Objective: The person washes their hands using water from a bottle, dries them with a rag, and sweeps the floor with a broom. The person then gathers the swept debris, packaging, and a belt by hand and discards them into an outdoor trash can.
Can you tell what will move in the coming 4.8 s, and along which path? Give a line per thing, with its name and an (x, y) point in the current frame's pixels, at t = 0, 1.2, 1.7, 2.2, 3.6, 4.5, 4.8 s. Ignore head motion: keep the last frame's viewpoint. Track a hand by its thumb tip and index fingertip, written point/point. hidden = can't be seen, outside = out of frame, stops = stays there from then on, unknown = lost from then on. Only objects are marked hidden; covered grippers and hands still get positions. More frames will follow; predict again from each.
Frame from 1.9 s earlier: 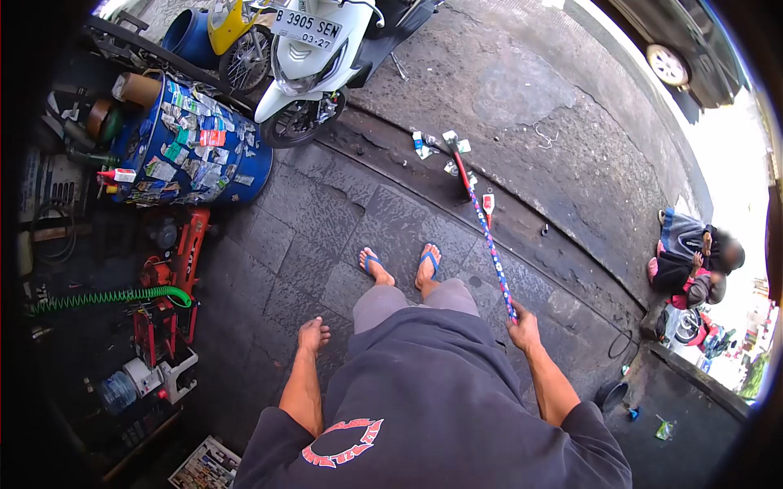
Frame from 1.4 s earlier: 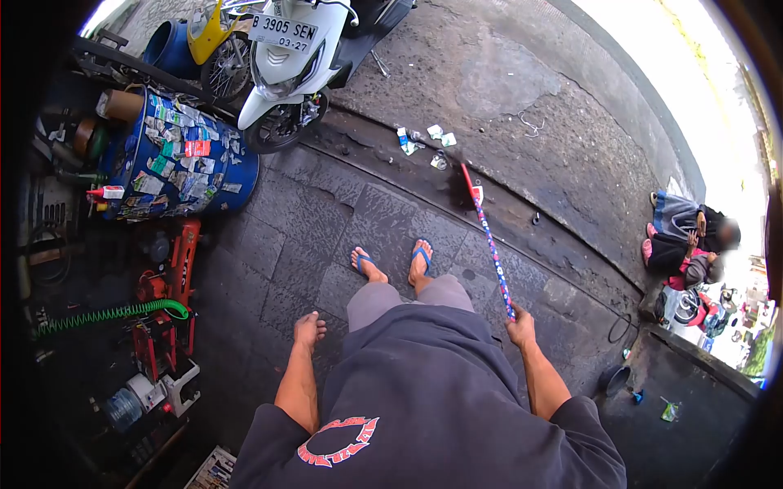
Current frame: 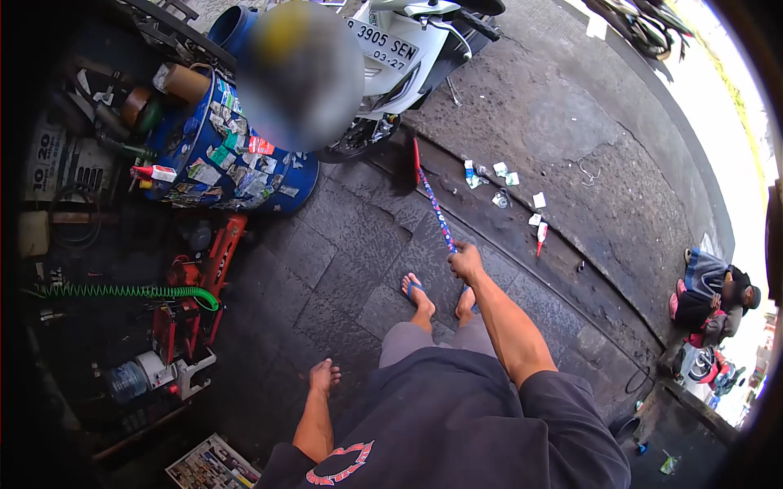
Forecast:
red broom with patterned handle: (433, 203) (600, 319) (643, 268) (629, 245) (602, 207) (586, 200) (596, 231)
left hand: (331, 357)/(335, 360) (388, 292)/(386, 297) (448, 325)/(446, 329) (412, 408)/(404, 409) (433, 219)/(431, 224) (457, 322)/(457, 325) (456, 344)/(457, 347)
right hand: (452, 257)/(454, 244) (551, 387)/(562, 376) (614, 324)/(622, 314) (620, 292)/(621, 288) (600, 274)/(604, 260) (606, 265)/(604, 252) (629, 298)/(626, 283)

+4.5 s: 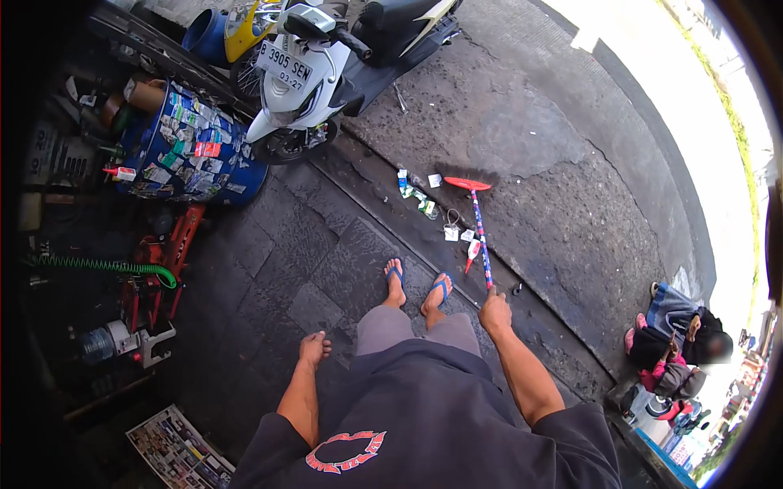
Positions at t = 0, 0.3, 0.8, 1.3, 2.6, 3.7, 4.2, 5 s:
red broom with patterned handle: (480, 226) (481, 262) (464, 259) (439, 240) (487, 324) (463, 375) outside outside
left hand: (324, 329)/(327, 333) (324, 349)/(329, 352) (323, 330)/(327, 334) (325, 358)/(328, 361) (298, 313)/(300, 316) (394, 317)/(389, 314) (461, 405)/(457, 397) (575, 462)/(571, 457)
right hand: (492, 302)/(496, 287) (510, 346)/(512, 327) (488, 328)/(488, 310) (456, 300)/(459, 289) (467, 404)/(479, 391) (429, 458)/(442, 445) outside outside

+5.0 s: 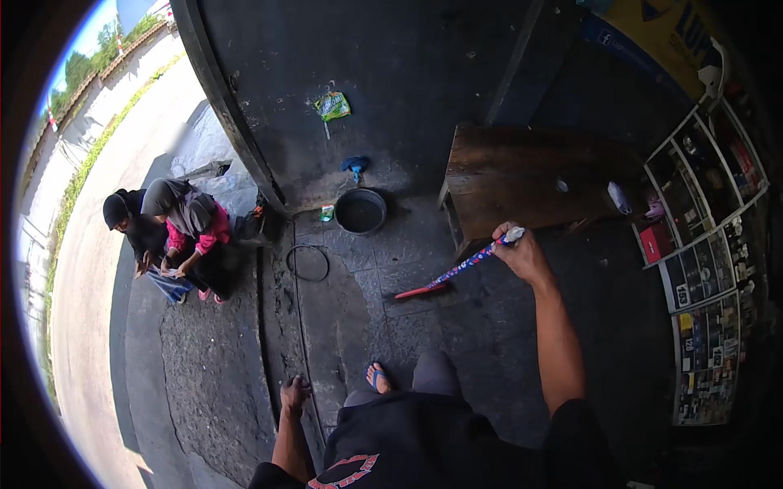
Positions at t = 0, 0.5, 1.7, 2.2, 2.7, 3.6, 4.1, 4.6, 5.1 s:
red broom with patterned handle: (455, 270) (431, 154) (454, 135) stops
black toothed drive belt: (308, 263) (308, 263) (308, 263) (308, 263) (308, 263) (309, 264) (278, 292) (272, 426) outside
left hand: (298, 373)/(303, 376) (322, 347)/(328, 351) (367, 310)/(372, 317) (402, 341)/(409, 343) (451, 381)/(459, 382) (420, 340)/(433, 348) (362, 401)/(371, 400) outside outside
right hand: (494, 244)/(497, 238) (465, 85)/(468, 85) (462, 67)/(469, 76) (394, 200)/(396, 201) (364, 233)/(368, 233) (327, 267)/(332, 268) (277, 287)/(281, 287) (267, 419)/(275, 421) outside

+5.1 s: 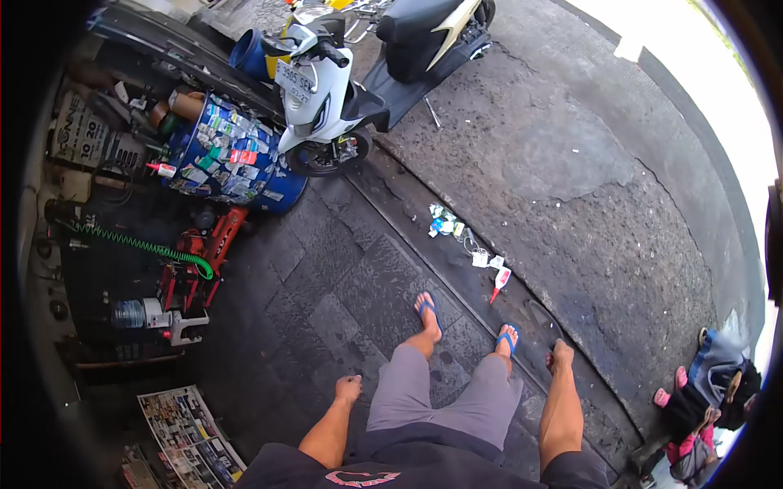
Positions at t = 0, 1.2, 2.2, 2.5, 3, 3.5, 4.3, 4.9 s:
black toothed drive belt: (557, 336) (529, 239) stops
bunch of packaging and paper scraps: (458, 232) (455, 227) (460, 233) (461, 231) (459, 228) (460, 229) (464, 256) (481, 263)
left hand: (360, 373)/(362, 379) (455, 222)/(450, 210) (451, 235)/(457, 217) (457, 228)/(452, 214) (459, 222)/(454, 217) (455, 215)/(457, 221) (456, 234)/(455, 227) (466, 236)/(464, 223)
right hand: (559, 338)/(554, 345) (484, 257)/(503, 257) (482, 258)/(484, 253) (466, 244)/(469, 237) (462, 234)/(467, 227) (460, 225)/(466, 226) (462, 249)/(471, 247) (479, 256)/(488, 253)

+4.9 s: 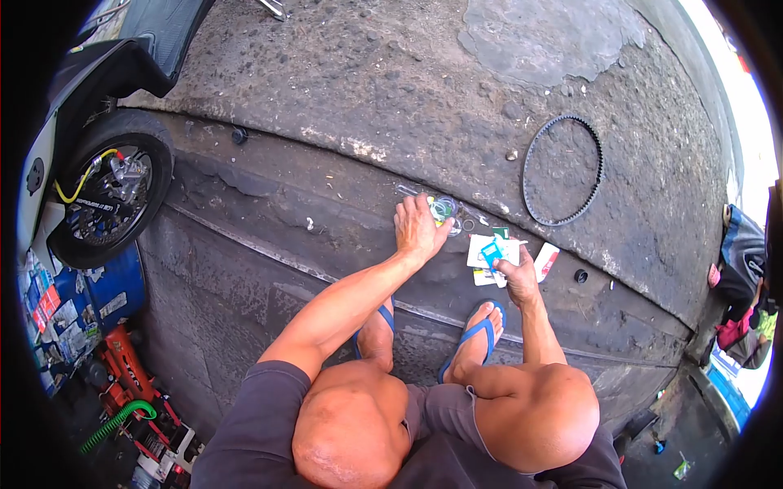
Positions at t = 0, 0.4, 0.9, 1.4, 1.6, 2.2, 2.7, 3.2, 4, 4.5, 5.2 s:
bunch of packaging and paper scraps: (493, 257) (493, 263) (501, 261) (493, 251) (495, 259) (499, 275) (488, 279) (530, 286) (514, 298) (557, 311) (533, 300)
small black round cap: (240, 134) (240, 134) (240, 134) (240, 134) (240, 134) (240, 134) (240, 134) (241, 135) (463, 257) (477, 276) (512, 237)
left hand: (445, 218)/(425, 191) (460, 221)/(430, 190) (453, 225)/(454, 206) (480, 236)/(490, 231) (477, 234)/(496, 235) (483, 237)/(513, 248) (477, 240)/(491, 238) (252, 134)/(227, 131) (462, 260)/(455, 249) (478, 278)/(470, 260) (496, 246)/(494, 235)
right hand: (496, 259)/(505, 235) (499, 265)/(504, 242) (506, 264)/(509, 242) (513, 253)/(502, 233) (514, 263)/(500, 240) (514, 286)/(507, 246) (502, 278)/(492, 248) (548, 291)/(537, 262) (529, 299)/(518, 273) (569, 314)/(566, 291) (548, 305)/(542, 279)

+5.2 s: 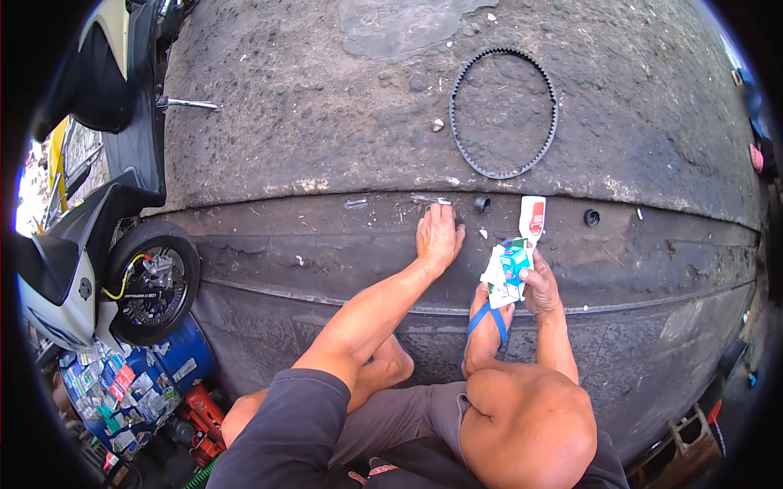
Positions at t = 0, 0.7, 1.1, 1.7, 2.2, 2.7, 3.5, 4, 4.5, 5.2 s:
black toothed drive belt: (504, 114) (504, 114) (504, 114) (504, 114) (504, 114) (504, 114) (504, 114) (504, 114) (502, 112) (446, 16)
white bottle with red nozzle: (532, 220) (532, 220) (532, 220) (532, 220) (532, 220) (532, 220) (533, 218) (531, 214) (509, 196) (436, 30)
bunch of packaging and paper scraps: (508, 269) (495, 267) (499, 267) (522, 270) (538, 270) (597, 241) (572, 238) (552, 245) (582, 250) hidden
small black round cap: (482, 204) (482, 204) (482, 204) (482, 204) (482, 204) (475, 207) (539, 232) (525, 217) (512, 213) (458, 67)
left hand: (460, 222)/(452, 212) (438, 198)/(424, 197) (368, 207)/(348, 196) (416, 219)/(413, 215) (430, 213)/(425, 200) (469, 209)/(461, 205) (536, 226)/(531, 218) (533, 217)/(530, 198) (513, 209)/(511, 178) (448, 10)/outside
right hand: (523, 270)/(516, 241) (511, 266)/(505, 238) (514, 267)/(507, 237) (539, 269)/(532, 237) (552, 269)/(548, 243) (607, 236)/(610, 221) (584, 230)/(585, 211) (569, 241)/(563, 221) (603, 249)/(591, 222) unknown

